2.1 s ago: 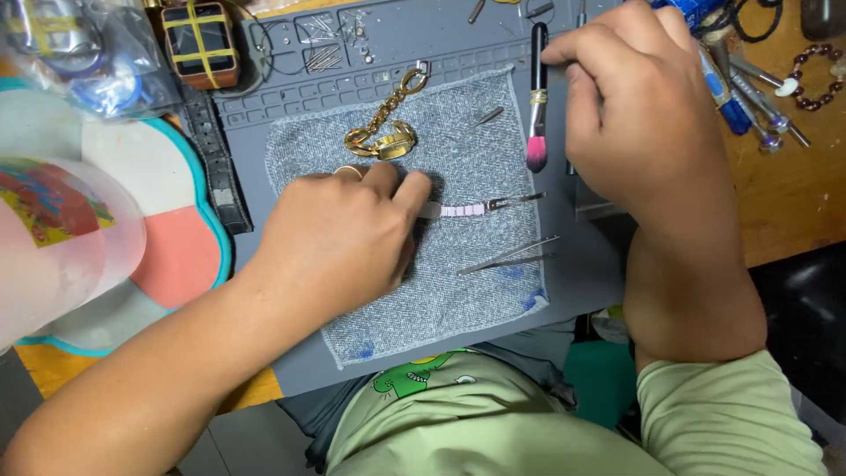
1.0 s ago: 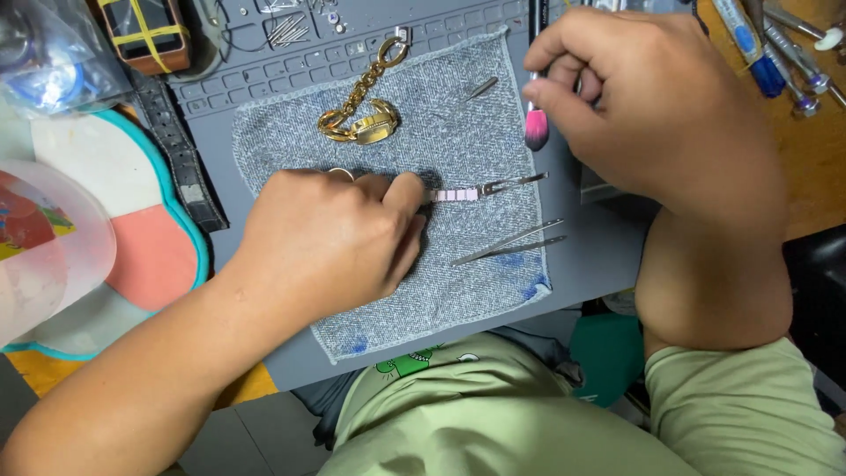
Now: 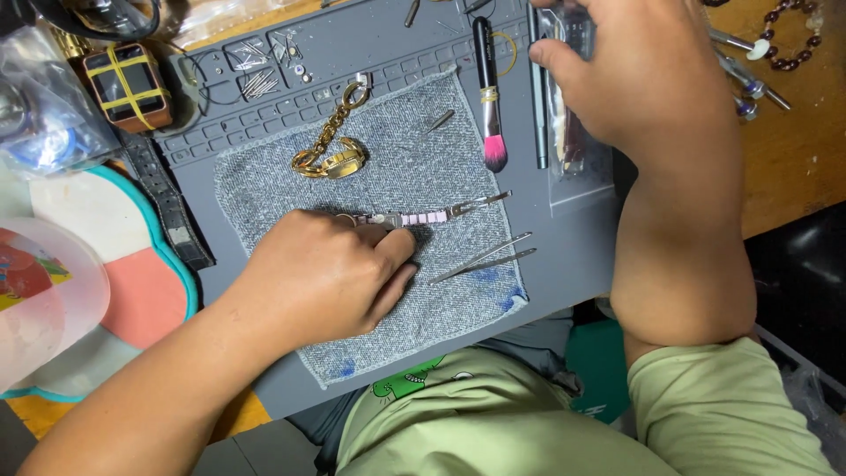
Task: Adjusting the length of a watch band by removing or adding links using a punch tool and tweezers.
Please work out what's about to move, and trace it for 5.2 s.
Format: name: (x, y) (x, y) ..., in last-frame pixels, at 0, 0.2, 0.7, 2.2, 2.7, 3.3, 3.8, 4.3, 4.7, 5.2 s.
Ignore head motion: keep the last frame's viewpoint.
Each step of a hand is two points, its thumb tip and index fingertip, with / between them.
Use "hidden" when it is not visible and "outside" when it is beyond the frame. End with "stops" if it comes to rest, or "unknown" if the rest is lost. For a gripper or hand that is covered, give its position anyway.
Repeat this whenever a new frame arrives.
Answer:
dark gray precision screwdriver handle: (539, 90) (539, 90) (543, 77) hidden hidden (403, 187) (391, 172) (482, 156) (413, 171) (483, 142)
small metal screwdriver bit: (411, 13) (411, 13) (411, 13) (411, 13) (408, 23) (412, 151) (388, 164) (395, 180) (388, 179) (378, 178)
clear plastic bag of tools: (576, 126) (580, 121) (595, 185) (560, 81) stops
left hand: (407, 267)/(381, 265) (407, 265)/(381, 263) (409, 266)/(380, 267) (413, 273)/(387, 273) (406, 267)/(371, 272) (320, 215)/(331, 154) (352, 180)/(362, 178) (363, 204)/(360, 199) (345, 187)/(343, 182) (369, 201)/(361, 162)
right hand: (542, 44)/(560, 11) (565, 34)/(570, 15) (529, 46)/(559, 41) (437, 30)/outside (431, 29)/(406, 18) (392, 160)/(383, 145) (391, 165)/(366, 135) (412, 158)/(365, 131) (405, 179)/(400, 107) (514, 139)/(505, 92)

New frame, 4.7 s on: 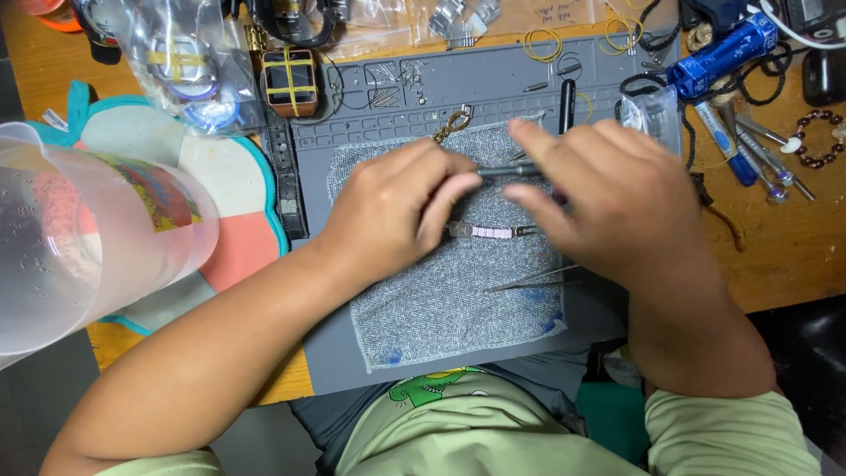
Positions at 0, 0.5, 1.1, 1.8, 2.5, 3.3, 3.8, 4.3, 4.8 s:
dark gray precision screwdriver handle: (542, 172) (629, 150) (555, 192) (547, 193) (545, 199) (541, 229) (540, 217) (495, 215) (484, 216)
small metal screwdriver bit: (490, 185) (490, 180) (489, 213) (482, 211) (484, 213) (481, 215) (480, 213) (474, 213) hidden
left hand: (475, 179)/(468, 176) (487, 194)/(487, 163) (459, 235)/(441, 224) (443, 292)/(464, 227) stops
right hand: (508, 186)/(519, 129) (638, 156)/(628, 126) (523, 205)/(519, 191) (521, 204)/(514, 190) (518, 228)/(523, 195) (523, 255)/(521, 215) (529, 236)/(508, 187) (522, 237)/(510, 208) (514, 252)/(507, 211)

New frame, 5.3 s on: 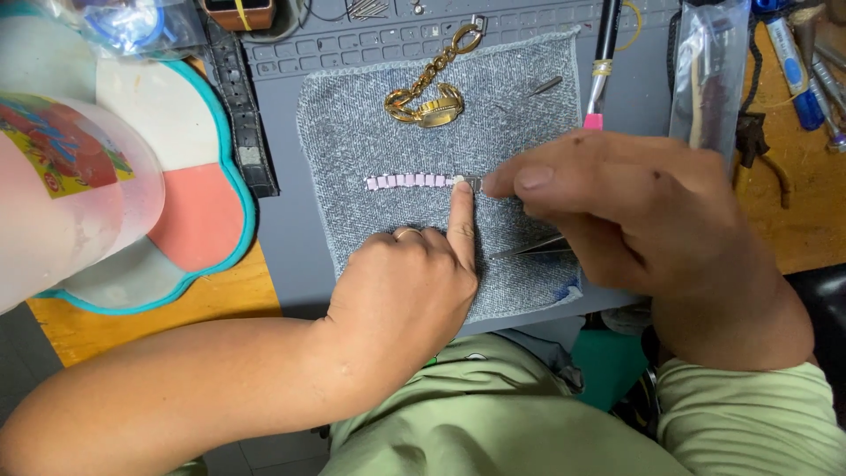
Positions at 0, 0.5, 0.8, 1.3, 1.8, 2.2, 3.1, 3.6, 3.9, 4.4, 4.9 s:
dark gray precision screwdriver handle: (532, 177) (573, 175) (571, 173) (569, 183) (552, 177) (556, 166) (563, 163) (564, 166) (570, 157) stops
left hand: (431, 259)/(465, 190) (436, 257)/(464, 189) (436, 258)/(467, 189) (434, 256)/(465, 190) (432, 259)/(466, 189) (435, 257)/(466, 188) (459, 265)/(466, 188) (444, 261)/(466, 188) (435, 258)/(466, 188) stops
right hand: (541, 200)/(525, 174) (574, 194)/(579, 132) (598, 193)/(518, 173) (571, 198)/(534, 174) (553, 189)/(526, 163) (533, 195)/(538, 121) (534, 206)/(530, 120) (514, 189)/(524, 135) (528, 174)/(534, 110) (529, 176)/(534, 114) (523, 173)/(539, 133)

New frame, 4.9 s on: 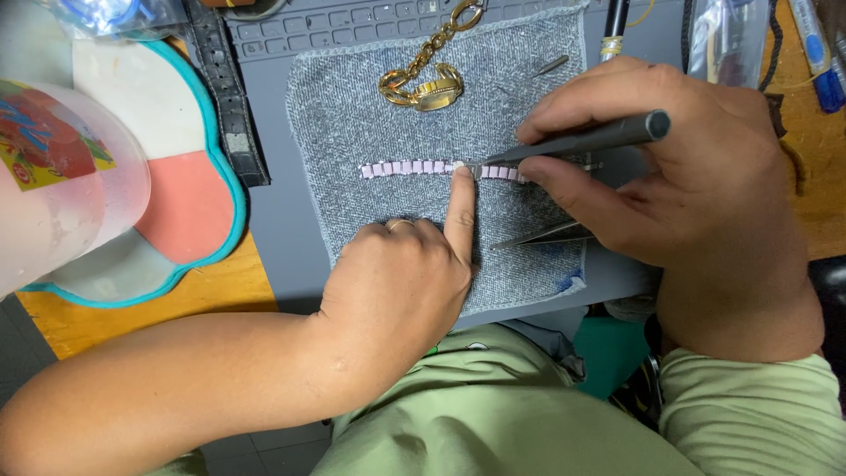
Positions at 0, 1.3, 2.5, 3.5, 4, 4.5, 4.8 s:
pink link-band watch: (469, 169) (468, 170) (469, 172) (486, 164) stops
gold chain-band watch: (427, 78) (427, 78) (427, 78) (437, 54) (431, 36) (400, 78) (400, 78)
dark gray precision screwdriver handle: (575, 143) (580, 152) (610, 95) (618, 74) (615, 58) (622, 43) (623, 39)
small metal screwdriver bit: (477, 163) (480, 163) (488, 120) (497, 114) (496, 99) (508, 89) (508, 90)
left hand: (432, 248)/(464, 176) (432, 246)/(465, 176) (430, 246)/(466, 176) (451, 101)/(462, 47) (399, 80)/(402, 79) (515, 168)/(487, 91) (516, 186)/(486, 94)
right hand: (524, 161)/(542, 117) (541, 171)/(549, 88) (560, 111)/(593, 41) (564, 88)/(598, 28) (569, 71)/(596, 12) (572, 72)/(597, 1) (578, 61)/(589, 16)

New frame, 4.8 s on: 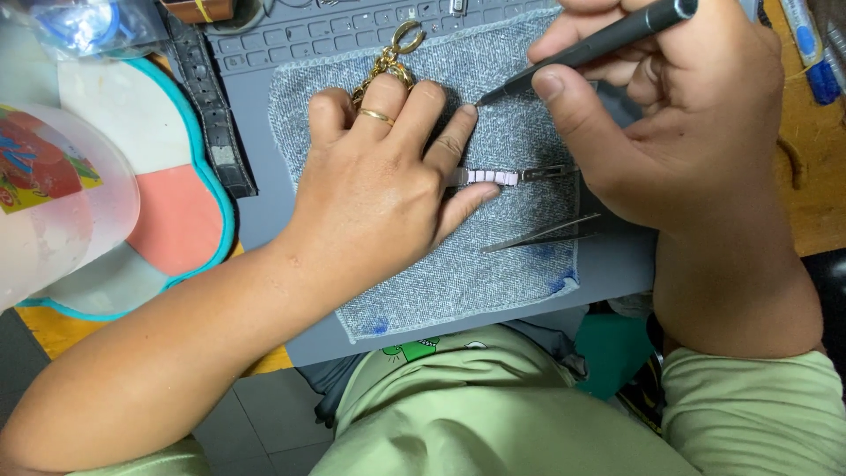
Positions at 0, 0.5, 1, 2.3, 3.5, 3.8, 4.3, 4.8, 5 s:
pink link-band watch: (459, 176) (459, 176) (459, 176) (441, 176) (439, 178) (420, 186) (429, 177) stops
dark gray precision screwdriver handle: (591, 49) (615, 37) (639, 56) (532, 139) (491, 190) (486, 193) (499, 191) (505, 177) (504, 174)
small metal screwdriver bit: (480, 102) (486, 99) (486, 107) (431, 168) (417, 186) (416, 184) (415, 180) (421, 179) (419, 173)
left hand: (498, 193)/(464, 104) (496, 204)/(458, 109) (501, 277)/(471, 217) (476, 268)/(448, 178) (419, 246)/(450, 187) (427, 248)/(445, 179) (451, 254)/(436, 179) (470, 278)/(443, 179) (470, 279)/(445, 177)
right hand: (547, 71)/(556, 27) (568, 52)/(572, 29) (581, 80)/(617, 25) (496, 178)/(516, 111) (464, 217)/(459, 172) (471, 209)/(441, 144) (469, 219)/(464, 141) (484, 213)/(477, 143) (485, 206)/(487, 125)

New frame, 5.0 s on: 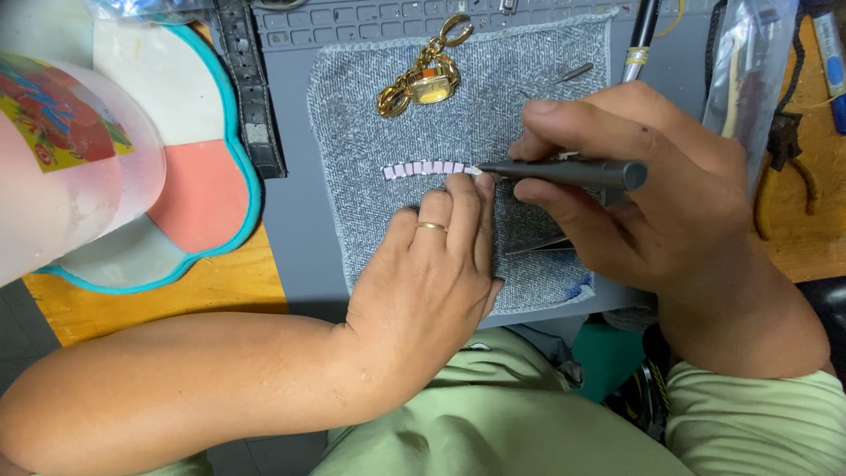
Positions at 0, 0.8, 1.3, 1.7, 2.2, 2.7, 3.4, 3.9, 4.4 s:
dark gray precision screwdriver handle: (566, 172) (569, 158) (556, 168) (573, 163) (566, 176) (574, 167) (576, 166) (589, 159) (584, 151)
left hand: (496, 277)/(486, 173) (491, 270)/(486, 170) (488, 258)/(490, 171) (488, 265)/(488, 172) (487, 260)/(490, 170) (487, 256)/(489, 170) (486, 265)/(490, 168) stops
right hand: (536, 204)/(560, 121) (547, 201)/(567, 117) (538, 195)/(552, 129) (551, 210)/(574, 121) (529, 204)/(547, 124) (536, 194)/(576, 96) (542, 195)/(576, 102) (539, 179)/(561, 99) (547, 188)/(571, 105)

